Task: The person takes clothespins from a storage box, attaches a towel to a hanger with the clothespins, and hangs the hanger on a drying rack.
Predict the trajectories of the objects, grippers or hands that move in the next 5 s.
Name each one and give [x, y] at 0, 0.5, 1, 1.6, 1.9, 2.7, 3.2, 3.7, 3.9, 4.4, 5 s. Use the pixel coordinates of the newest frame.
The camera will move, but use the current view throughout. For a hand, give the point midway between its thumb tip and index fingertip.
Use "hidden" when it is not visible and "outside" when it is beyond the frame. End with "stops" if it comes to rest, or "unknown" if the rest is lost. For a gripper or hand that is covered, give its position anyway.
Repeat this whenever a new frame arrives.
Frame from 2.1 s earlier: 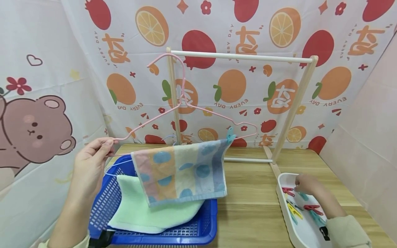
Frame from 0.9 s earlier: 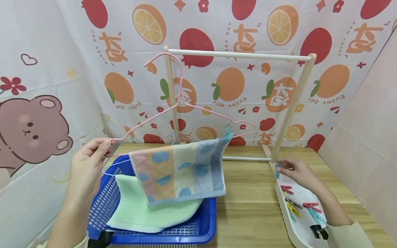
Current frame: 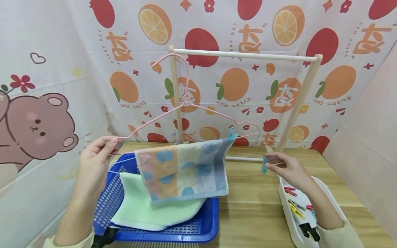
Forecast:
teal clothespin: [265, 164] [260, 164] [250, 163] [234, 162] [227, 161] [216, 157] [211, 157] [208, 156] [207, 155] [204, 153] [200, 150]
right hand: [255, 161] [252, 161] [243, 160] [228, 159] [222, 158] [210, 153] [206, 153] [203, 151] [202, 151] [199, 149] [194, 147]

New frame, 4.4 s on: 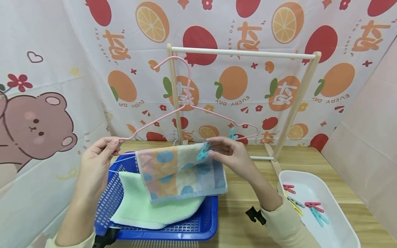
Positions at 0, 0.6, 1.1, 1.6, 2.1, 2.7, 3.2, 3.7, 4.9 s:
teal clothespin: [203, 152] [199, 149] [193, 148] [190, 146] [185, 144] [178, 143] [164, 141] [159, 140] [148, 144]
right hand: [198, 148] [193, 146] [187, 144] [184, 143] [178, 141] [171, 139] [156, 137] [150, 135] [137, 141]

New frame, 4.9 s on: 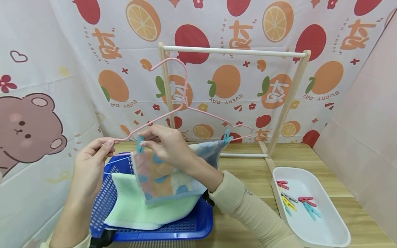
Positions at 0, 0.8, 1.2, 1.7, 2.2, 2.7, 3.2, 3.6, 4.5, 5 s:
teal clothespin: [140, 145] [135, 150] [134, 152] [133, 150] [133, 150] [133, 150] [132, 152] [131, 152] [134, 151] [131, 146]
left hand: [103, 140] [103, 140] [103, 141] [103, 142] [102, 142] [101, 142] [100, 143] [100, 145] [87, 152] [83, 146]
right hand: [129, 142] [119, 145] [118, 146] [120, 146] [166, 138] [230, 121] [236, 129] [238, 130] [245, 128] [248, 126]

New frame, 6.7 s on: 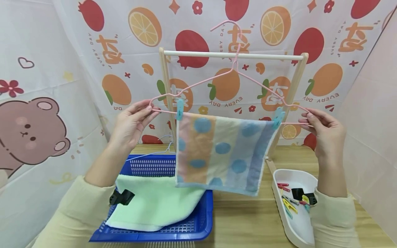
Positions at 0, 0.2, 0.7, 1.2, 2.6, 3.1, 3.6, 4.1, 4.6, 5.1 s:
pink hanger: [234, 68] [246, 68] [262, 72] [269, 77] [265, 79] [257, 87] [258, 88] [260, 88] [265, 88] [268, 88]
striped towel with blue dots: [222, 152] [231, 151] [243, 150] [250, 152] [249, 147] [242, 148] [243, 146] [247, 145] [250, 144] [254, 144]
teal clothespin: [279, 117] [289, 118] [302, 122] [307, 125] [298, 126] [288, 131] [287, 131] [289, 129] [293, 127] [298, 127]
teal clothespin: [180, 109] [190, 107] [207, 105] [215, 106] [219, 105] [214, 109] [215, 109] [218, 110] [222, 109] [226, 110]
left hand: [139, 102] [150, 100] [170, 100] [181, 102] [186, 102] [184, 106] [185, 106] [188, 105] [193, 105] [196, 106]
right hand: [299, 111] [311, 112] [328, 117] [337, 122] [330, 123] [311, 131] [308, 134] [308, 129] [313, 127] [319, 126]

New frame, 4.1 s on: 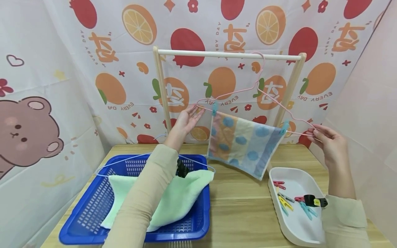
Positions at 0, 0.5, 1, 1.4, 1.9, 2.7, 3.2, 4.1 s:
teal clothespin: [285, 128] [288, 126] [293, 125] [292, 126] [289, 125] [283, 126] stops
teal clothespin: [215, 109] [219, 108] [222, 109] [222, 108] [225, 105] [221, 102] stops
left hand: [184, 104] [189, 104] [192, 105] [191, 105] [191, 106] [171, 135] [137, 162] [82, 199]
right hand: [303, 128] [308, 126] [314, 124] [313, 124] [308, 126] [306, 147] [291, 157] [279, 170]

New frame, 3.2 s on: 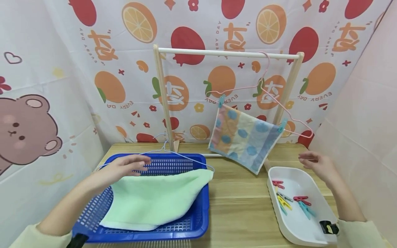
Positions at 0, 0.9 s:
left hand: [136, 161] [81, 198]
right hand: [290, 157] [278, 170]

